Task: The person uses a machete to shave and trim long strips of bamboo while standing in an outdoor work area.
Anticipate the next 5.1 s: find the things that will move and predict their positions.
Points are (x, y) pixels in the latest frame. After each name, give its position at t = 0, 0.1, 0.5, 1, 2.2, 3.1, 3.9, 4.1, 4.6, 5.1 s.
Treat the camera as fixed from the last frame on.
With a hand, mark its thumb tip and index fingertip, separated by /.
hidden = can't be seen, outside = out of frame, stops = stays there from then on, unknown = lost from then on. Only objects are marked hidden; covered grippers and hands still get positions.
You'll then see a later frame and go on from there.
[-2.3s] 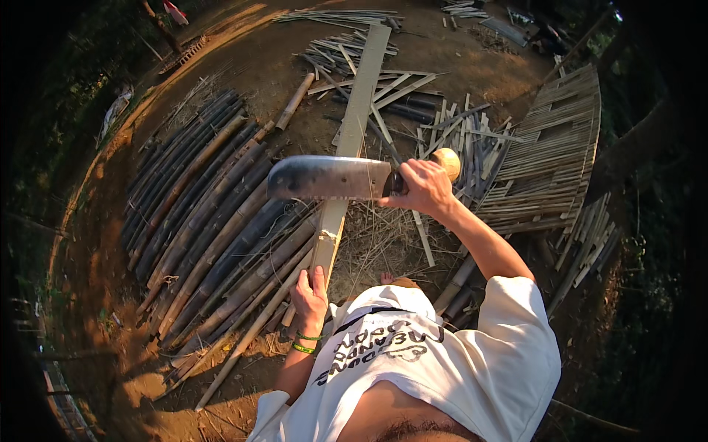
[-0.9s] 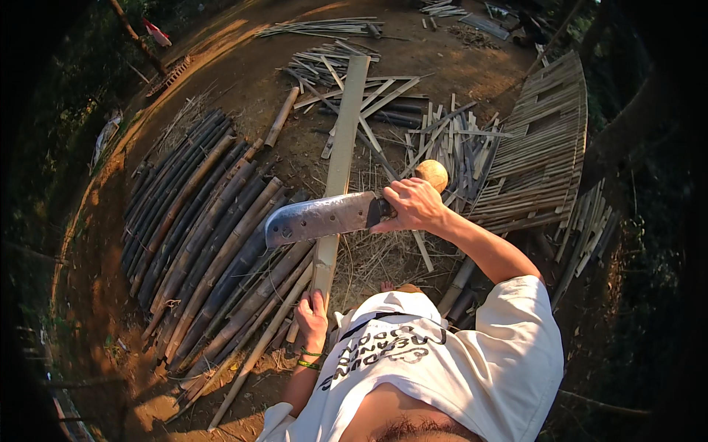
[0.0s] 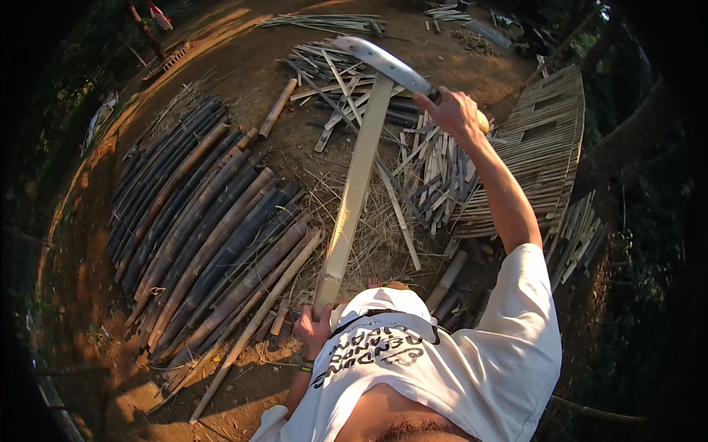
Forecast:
machete with wooden handle: (407, 76) (443, 49) (376, 141) (329, 236) (335, 225) (450, 55) (382, 110) (370, 112) (304, 184) (306, 417)
long flat bamboo strip: (357, 182) (354, 181) (324, 186) (324, 187) (339, 176) (342, 180) (327, 202) (315, 204) (152, 336) hidden
left hand: (330, 305)/(314, 314) (325, 304)/(311, 313) (313, 285)/(305, 287) (310, 301)/(313, 296) (320, 306)/(319, 304) (329, 304)/(322, 301) (281, 225)/(282, 203) (310, 96)/(317, 103) (93, 128)/(116, 128) outside
right hand: (413, 98)/(439, 107) (446, 64)/(467, 81) (396, 174)/(424, 173) (350, 257)/(370, 228) (360, 243)/(379, 210) (446, 75)/(453, 95) (352, 152)/(356, 152) (338, 152)/(340, 151) (310, 227)/(318, 228) (322, 398)/(315, 390)

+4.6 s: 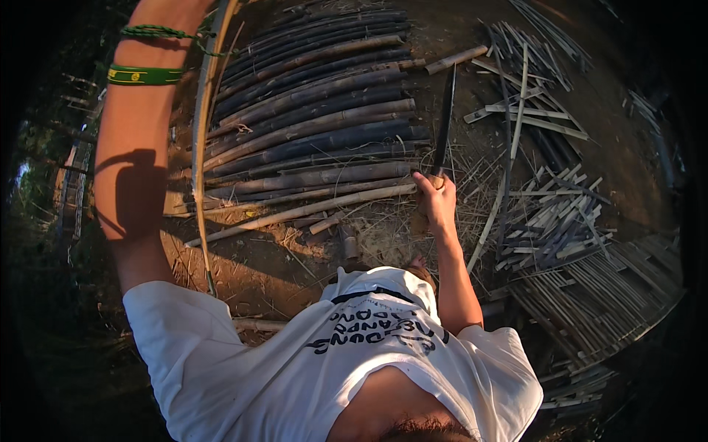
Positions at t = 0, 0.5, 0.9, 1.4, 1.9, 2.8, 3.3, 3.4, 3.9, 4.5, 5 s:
machete with wooden handle: (442, 138) (272, 309) (222, 370) (183, 241) (427, 73) (445, 277) (488, 279) (503, 285) (569, 262) (517, 247) (519, 251)
long flat bamboo strip: (199, 155) (99, 381) outside (140, 388) (320, 102) (422, 126) (521, 150) (539, 155) (569, 154) (613, 115) (639, 213)
left hand: outside outside/(161, 417) outside outside (138, 354)/(143, 340) (332, 111)/(357, 91) (448, 87)/(458, 83) (502, 102)/(499, 87) (560, 143)/(554, 99) (619, 71)/(615, 40) (672, 191)/(651, 146)
right hand: (417, 176)/(423, 183) (297, 308)/(299, 297) (239, 371)/(245, 368) (210, 257)/(223, 251) (423, 93)/(425, 105) (420, 289)/(421, 297) (461, 328)/(481, 323) (480, 340)/(502, 336) (546, 322)/(575, 309) (490, 295)/(504, 297) (454, 277)/(461, 273)

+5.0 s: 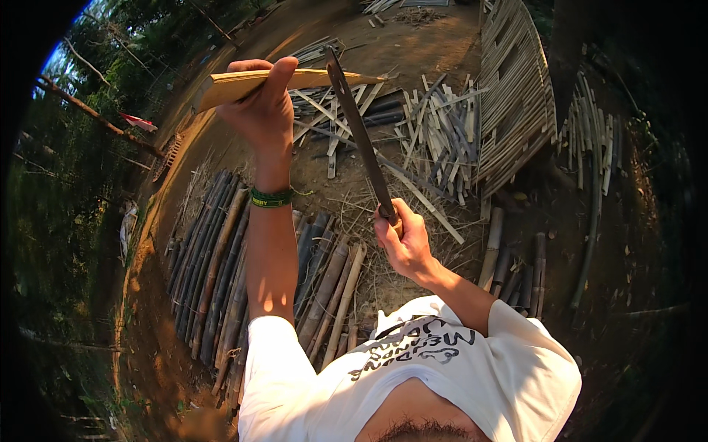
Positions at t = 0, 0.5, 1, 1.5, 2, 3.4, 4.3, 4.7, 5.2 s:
machete with wooden handle: (371, 166) (356, 164) (350, 170) (343, 153) (348, 175) (322, 203) (293, 256) (345, 198) (307, 241)
long flat bamboo strip: (310, 77) (326, 74) (312, 89) (321, 110) (315, 174) (272, 235) (276, 248) (292, 238) (309, 211)
left hand: (288, 56)/(276, 67) (282, 38)/(277, 61) (257, 66)/(251, 82) (271, 102)/(276, 120) (270, 199)/(281, 206) (166, 344)/(195, 351) (181, 332)/(191, 343) (186, 325)/(191, 337) (182, 343)/(201, 354)
right hand: (374, 222)/(378, 217) (364, 211)/(376, 202) (361, 216)/(373, 208) (362, 201)/(374, 192) (384, 209)/(390, 196) (359, 229)/(367, 221) (342, 295)/(352, 281) (370, 245)/(376, 238) (361, 277)/(366, 266)

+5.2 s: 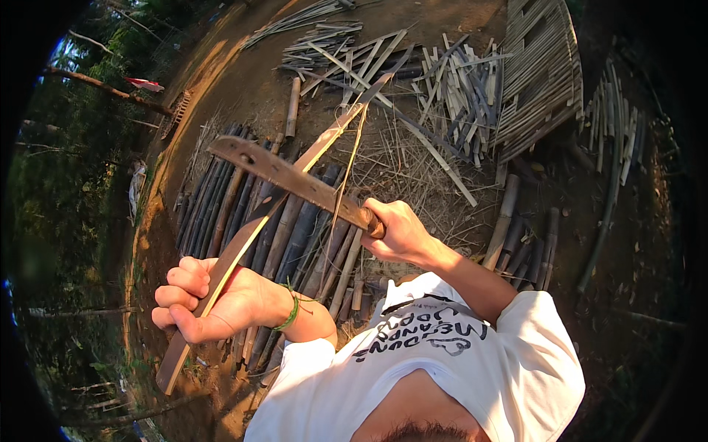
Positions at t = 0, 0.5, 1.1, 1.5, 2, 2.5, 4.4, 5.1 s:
machete with wooden handle: (312, 190) (343, 165) (368, 106) (367, 78) (349, 112) (351, 100) (379, 103) (378, 125)
long flat bamboo strip: (312, 155) (304, 162) (298, 127) (304, 83) (292, 113) (279, 126) (309, 180) (309, 198)
left hand: (168, 302)/(190, 313) (157, 293)/(181, 310) (111, 273)/(142, 256) (72, 280)/(116, 249) (108, 306)/(158, 274) (111, 308)/(149, 291) (143, 429)/(166, 428) (153, 422)/(174, 424)
right hand: (369, 232)/(374, 220) (386, 198)/(390, 187) (386, 136)/(400, 139) (380, 110)/(390, 127) (369, 141)/(386, 150) (368, 121)/(389, 126) (395, 114)/(407, 130) (392, 135)/(406, 136)

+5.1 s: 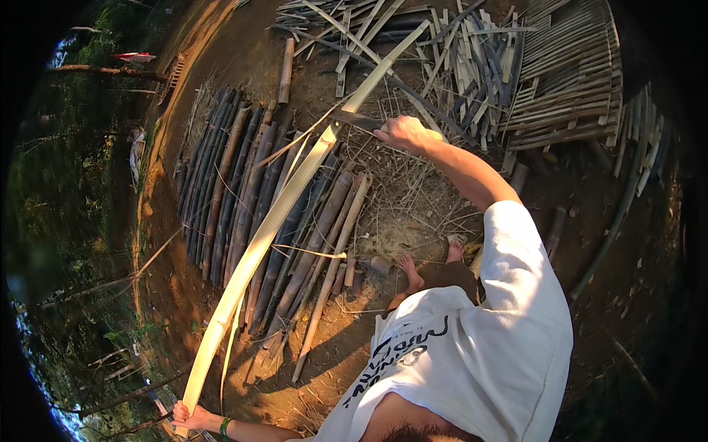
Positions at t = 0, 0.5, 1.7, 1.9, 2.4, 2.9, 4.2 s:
machete with wooden handle: (360, 122) (394, 102) (410, 194) (388, 230) (256, 359) (215, 417) (273, 314)
long flat bamboo strip: (290, 196) (314, 216) (289, 256) (251, 291) (210, 392) (222, 422) (230, 416)
left hand: (172, 424)/(188, 423) outside (198, 440)/(208, 434) outside/(194, 428) outside outside outside/(203, 428)
right hand: (376, 136)/(394, 134) (402, 116)/(420, 116) (423, 213)/(434, 231) (404, 257)/(412, 267) (286, 395)/(293, 378) (256, 434)/(257, 416) (301, 338)/(322, 333)

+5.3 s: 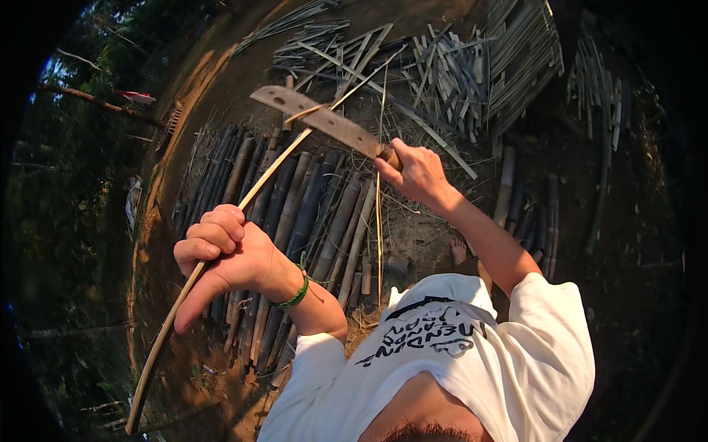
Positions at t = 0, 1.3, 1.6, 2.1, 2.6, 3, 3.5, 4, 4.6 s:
machete with wooden handle: (343, 129) (394, 90) (379, 94) (378, 95) (363, 108) (381, 98) (329, 181) (296, 237) (351, 193)
long flat bamboo strip: (282, 158) (324, 127) (297, 145) (287, 175) (284, 196) (291, 220) (239, 231) (254, 283) (270, 258)
left hand: (184, 337)/(206, 250) (186, 373)/(207, 285) (126, 421)/(146, 373) (145, 428)/(157, 391) outside/(171, 422) outside/(187, 421) (166, 416)/(171, 367) (198, 401)/(221, 367) (202, 405)/(224, 368)
right hand: (383, 155)/(405, 159) (408, 110)/(422, 117) (401, 101)/(414, 103) (388, 102)/(398, 112) (389, 111)/(400, 110) (387, 106)/(393, 121) (369, 202)/(388, 204) (345, 279)/(369, 268) (374, 228)/(391, 230)

